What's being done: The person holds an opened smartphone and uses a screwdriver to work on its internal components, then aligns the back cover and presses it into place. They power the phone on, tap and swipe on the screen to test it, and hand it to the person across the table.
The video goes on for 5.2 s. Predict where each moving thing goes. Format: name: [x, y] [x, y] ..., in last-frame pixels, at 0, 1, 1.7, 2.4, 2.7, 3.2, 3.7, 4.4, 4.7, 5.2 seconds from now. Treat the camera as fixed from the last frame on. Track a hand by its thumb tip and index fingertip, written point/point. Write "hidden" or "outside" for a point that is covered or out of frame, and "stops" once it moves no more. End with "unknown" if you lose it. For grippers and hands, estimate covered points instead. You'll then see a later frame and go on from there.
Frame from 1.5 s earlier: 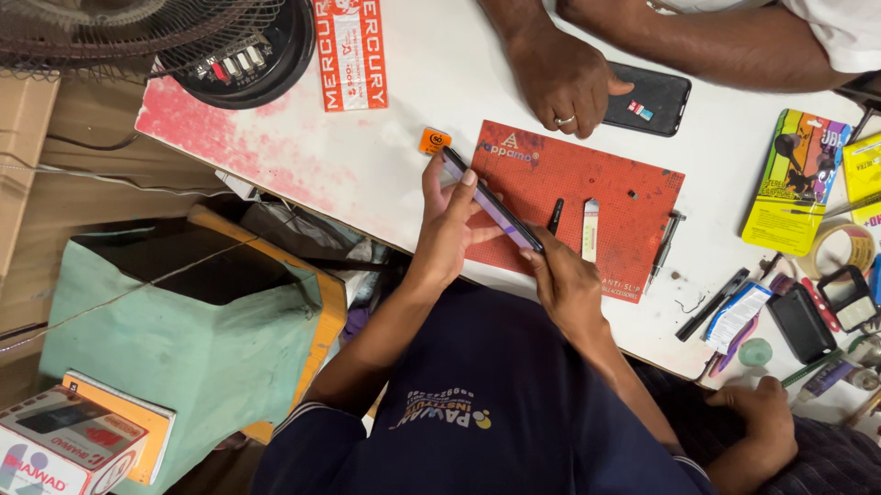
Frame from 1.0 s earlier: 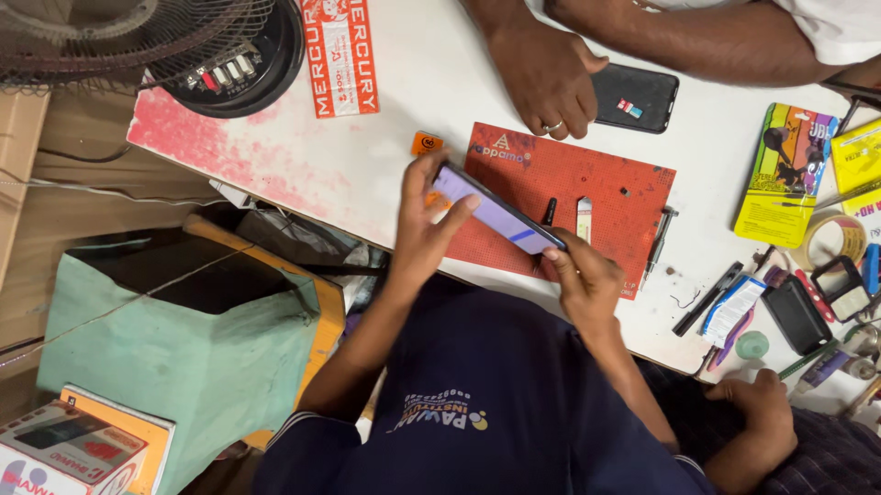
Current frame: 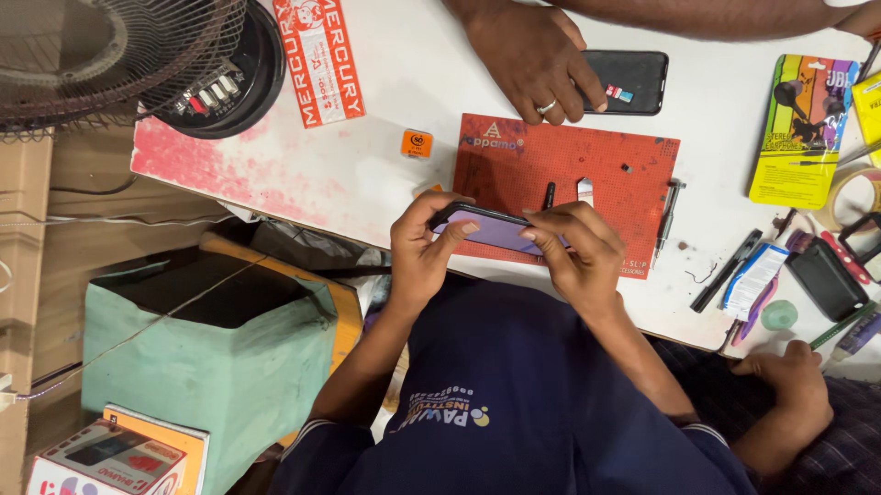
smartphone: [496, 228] [510, 222] [506, 219] [495, 212] [489, 235] [497, 235] [502, 231] [520, 239] [516, 237] [515, 233]
left hand: [473, 222]/[465, 207] [459, 218]/[464, 188] [467, 217]/[475, 191] [454, 207]/[463, 189] [485, 251]/[478, 212] [466, 241]/[458, 226] [469, 246]/[460, 217] [492, 240]/[499, 230] [483, 238]/[485, 231] [503, 249]/[509, 217]
right hand: [526, 228]/[532, 220] [542, 216]/[547, 204] [542, 221]/[556, 198] [532, 218]/[541, 198] [538, 235]/[541, 224] [550, 238]/[558, 226] [557, 241]/[561, 227] [537, 240]/[549, 225] [532, 248]/[545, 227] [533, 241]/[539, 226]

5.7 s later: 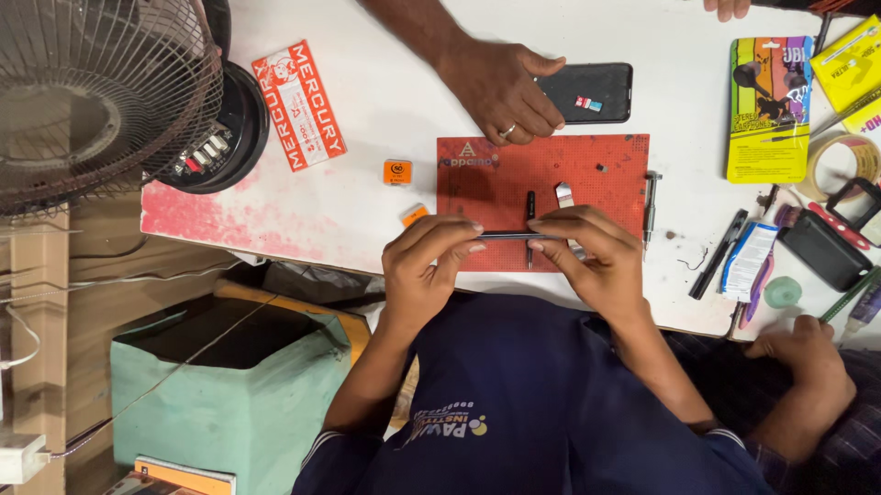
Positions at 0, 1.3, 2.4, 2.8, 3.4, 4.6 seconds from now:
smartphone: [505, 235] [511, 246] [507, 239] [492, 240] [490, 252] [492, 218]
SIM tray with teal card: [593, 104] [593, 104] [593, 104] [593, 104] [590, 110] [516, 204]
left hand: [478, 237]/[474, 225] [480, 253]/[480, 236] [465, 248]/[463, 228] [485, 245]/[483, 224] [487, 255]/[474, 236] [497, 213]/[493, 214]
right hand: [532, 242]/[538, 223] [535, 256]/[539, 234] [546, 250]/[553, 231] [552, 235]/[551, 217] [587, 109]/[592, 97] [529, 215]/[532, 197]

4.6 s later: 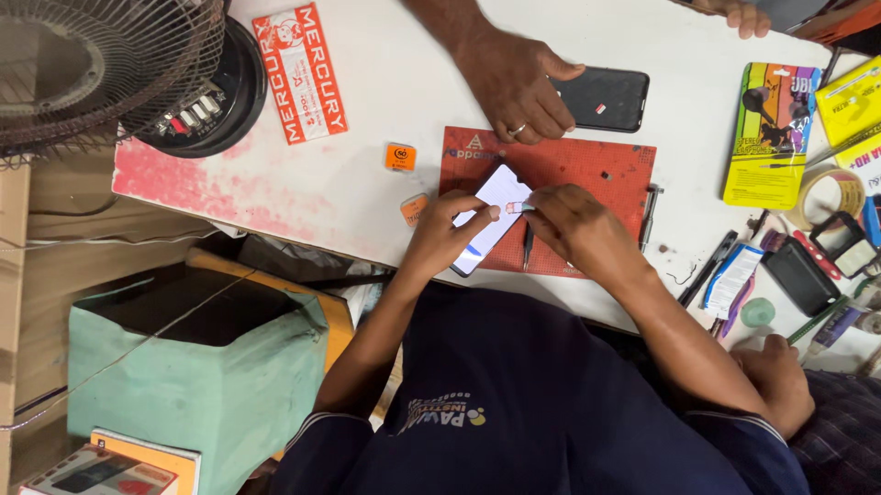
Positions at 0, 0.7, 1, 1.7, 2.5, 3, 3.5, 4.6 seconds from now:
smartphone: [490, 217] [494, 217] [494, 215] [486, 232] [487, 249] [491, 247] [493, 247] [482, 249]
SIM tray with teal card: [520, 208] [506, 215] [506, 213] [499, 237] [499, 261] [499, 263] [500, 263] [500, 253]
red and white SIM card: [600, 109] [600, 109] [601, 112] [515, 236] [500, 259] [500, 261] [498, 263] [491, 255]
left hand: [497, 213]/[492, 213] [493, 218]/[486, 217] [492, 213]/[486, 213] [488, 237]/[480, 233] [491, 258]/[487, 252] [489, 259]/[489, 254] [491, 260]/[488, 257] [487, 255]/[481, 250]
right hand: [530, 219]/[535, 202] [530, 222]/[531, 202] [603, 103]/[605, 94] [528, 239]/[524, 236] [509, 258]/[509, 256] [508, 258]/[513, 254] [507, 260]/[509, 254] [523, 254]/[520, 241]

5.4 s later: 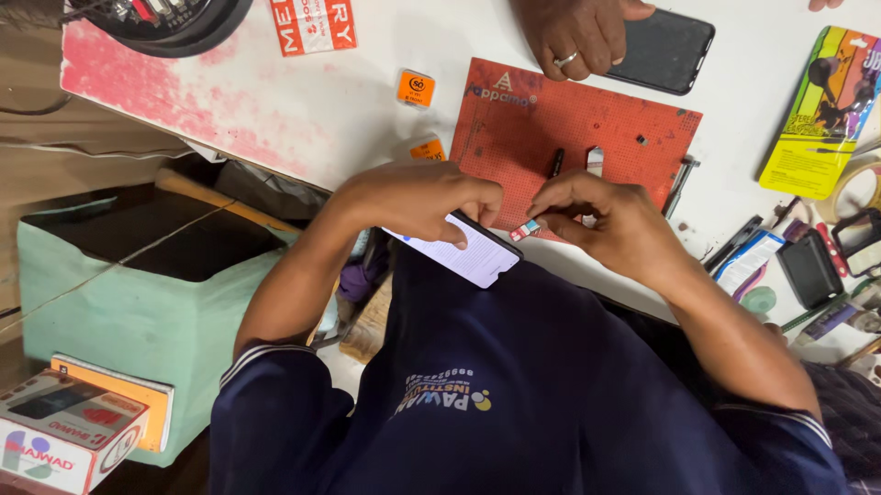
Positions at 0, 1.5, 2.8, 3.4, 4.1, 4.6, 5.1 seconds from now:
smartphone: [457, 247] [447, 249] [470, 184] [506, 194] [552, 153] [548, 153] [541, 161]
black phone case: [662, 49] [662, 49] [651, 68] [681, 98] [592, 162] [589, 164] [579, 165]
SIM tray with teal card: [527, 228] [507, 229] hidden hidden hidden hidden hidden
left hand: [463, 248]/[479, 220] [457, 251]/[468, 221] [463, 177]/[460, 148] [500, 184]/[493, 158] [547, 147]/[534, 96] [512, 107]/[524, 72] [515, 96]/[533, 87]
right hand: [547, 219]/[539, 204] [512, 252]/[515, 229] [689, 55]/[696, 23] [735, 123]/[734, 112] [569, 235]/[590, 179] [553, 226]/[580, 168] [554, 202]/[572, 173]

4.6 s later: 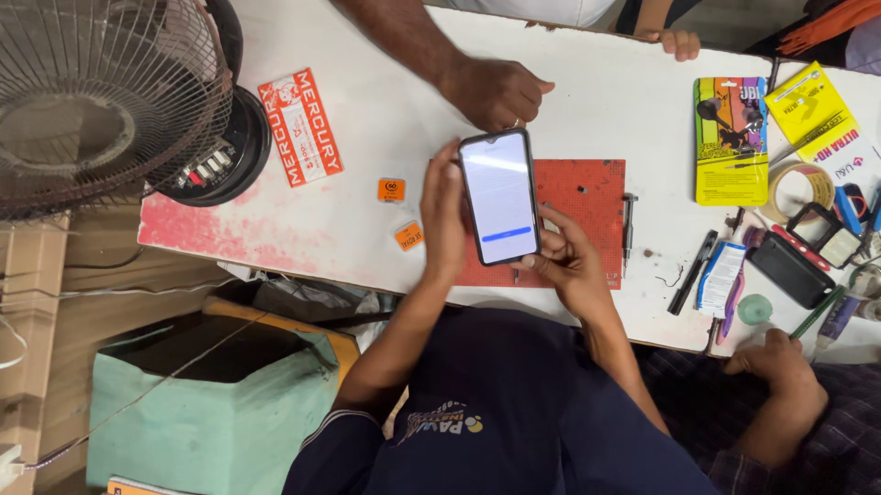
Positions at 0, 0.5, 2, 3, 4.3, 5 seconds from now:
black phone case: [530, 195] [524, 199] [525, 191] [523, 190] [516, 157] [518, 168]
left hand: [457, 167]/[464, 143] [459, 159]/[474, 152] [455, 157]/[473, 149] [449, 159]/[467, 145] [433, 173]/[448, 149] [435, 184]/[446, 161]
right hand: [523, 256]/[532, 203] [522, 238]/[530, 211] [525, 251]/[534, 199] [522, 255]/[531, 200] [529, 245]/[551, 189] [550, 221]/[550, 200]

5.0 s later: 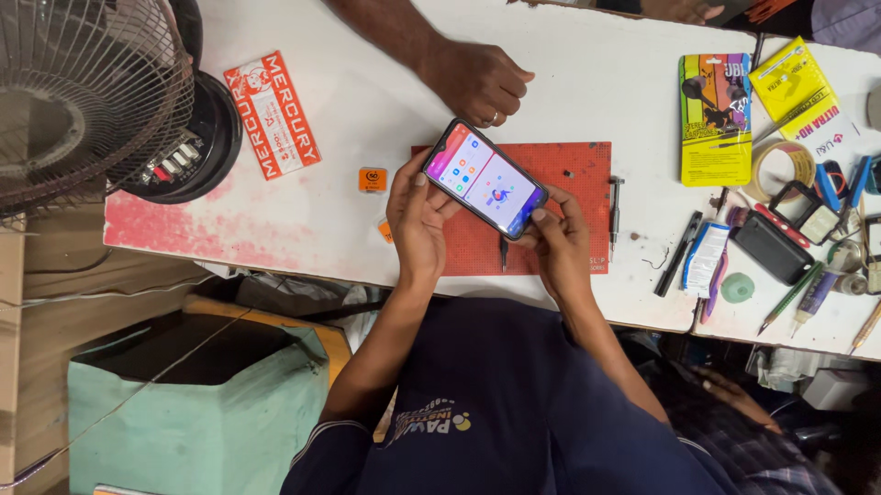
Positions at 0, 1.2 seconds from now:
smartphone: [485, 179] [530, 173]
black phone case: [504, 155] [557, 185]
left hand: [419, 174]/[430, 150] [479, 191]/[492, 187]
right hand: [538, 209]/[538, 187] [609, 145]/[574, 134]

